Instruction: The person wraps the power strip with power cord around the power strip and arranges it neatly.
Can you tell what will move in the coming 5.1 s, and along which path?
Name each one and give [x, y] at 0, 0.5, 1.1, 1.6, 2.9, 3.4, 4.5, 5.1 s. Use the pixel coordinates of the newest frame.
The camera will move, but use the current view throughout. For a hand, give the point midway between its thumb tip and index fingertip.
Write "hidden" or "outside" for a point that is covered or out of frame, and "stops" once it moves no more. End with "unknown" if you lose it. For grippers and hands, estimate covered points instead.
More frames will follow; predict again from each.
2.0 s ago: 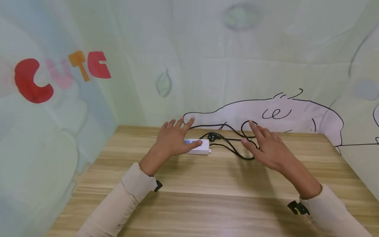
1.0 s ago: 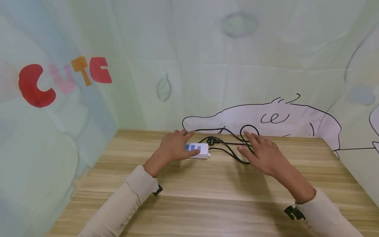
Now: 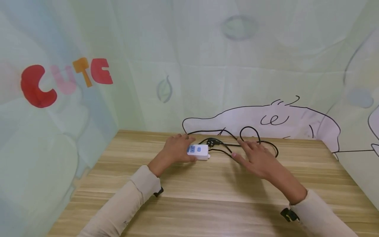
white power strip with black cord: [193, 152] [193, 152] [193, 152] [193, 152] [194, 152] [195, 152] [195, 148] [200, 140]
left hand: [189, 148] [189, 149] [188, 150] [188, 151] [188, 153] [189, 153] [190, 149] [195, 140]
right hand: [228, 145] [224, 148] [220, 151] [218, 153] [219, 155] [221, 157] [218, 151] [222, 146]

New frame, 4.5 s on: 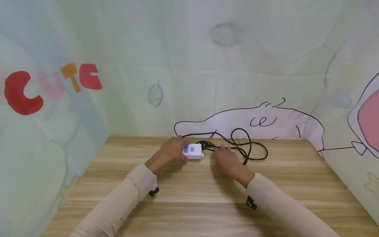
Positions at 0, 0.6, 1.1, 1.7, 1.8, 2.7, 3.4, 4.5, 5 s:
white power strip with black cord: [187, 151] [191, 142] [194, 136] [197, 132] [199, 131] [199, 130] [194, 132] [197, 142] [198, 145]
left hand: [182, 152] [187, 143] [189, 137] [193, 133] [194, 132] [194, 130] [188, 132] [191, 141] [193, 143]
right hand: [210, 154] [213, 148] [212, 139] [210, 133] [209, 137] [196, 145] [199, 153] [199, 155] [198, 152]

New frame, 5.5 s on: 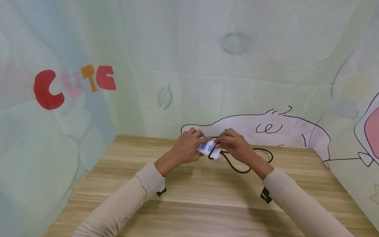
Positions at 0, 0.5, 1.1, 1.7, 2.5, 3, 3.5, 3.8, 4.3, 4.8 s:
white power strip with black cord: [205, 147] [207, 146] [208, 142] [209, 141] [212, 137] [207, 133] [203, 131] stops
left hand: [200, 145] [200, 144] [200, 140] [202, 139] [204, 135] [199, 132] [195, 131] stops
right hand: [208, 145] [210, 139] [211, 133] [211, 132] [210, 142] [205, 144] [203, 146] [205, 148] [205, 150] [207, 153]

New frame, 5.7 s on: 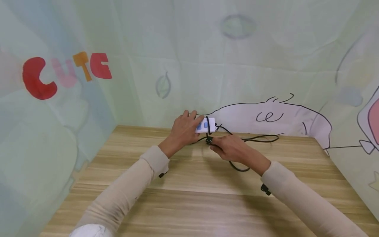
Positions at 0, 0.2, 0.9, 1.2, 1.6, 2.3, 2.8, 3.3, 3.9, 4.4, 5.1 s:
white power strip with black cord: [201, 125] [201, 126] [202, 130] [204, 132] [207, 135] [208, 137] [209, 135] [211, 132] [211, 128] [212, 122] [209, 118]
left hand: [193, 124] [193, 124] [195, 128] [196, 130] [199, 132] [199, 133] [200, 132] [203, 130] [205, 126] [206, 121] [202, 118]
right hand: [207, 148] [207, 149] [209, 142] [209, 138] [208, 135] [209, 130] [209, 124] [209, 118] [206, 115] [211, 129] [205, 130]

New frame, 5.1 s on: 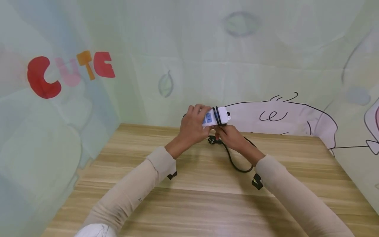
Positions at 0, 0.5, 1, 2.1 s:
right hand: [207, 129] [206, 131] [209, 138] [210, 144]

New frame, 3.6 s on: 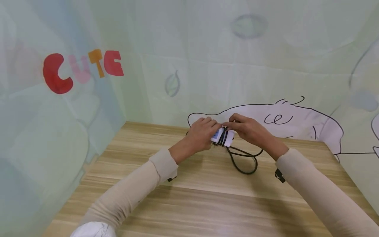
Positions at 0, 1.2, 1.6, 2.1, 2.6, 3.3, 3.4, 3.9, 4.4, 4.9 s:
white power strip with black cord: [219, 136] [223, 138] [225, 134] [227, 130] [220, 123] [217, 123] [217, 124] [218, 120] [218, 118] [216, 116]
left hand: [208, 131] [213, 134] [216, 133] [217, 129] [210, 124] [207, 125] [208, 126] [209, 123] [207, 120] [206, 117]
right hand: [219, 128] [218, 122] [217, 121] unknown

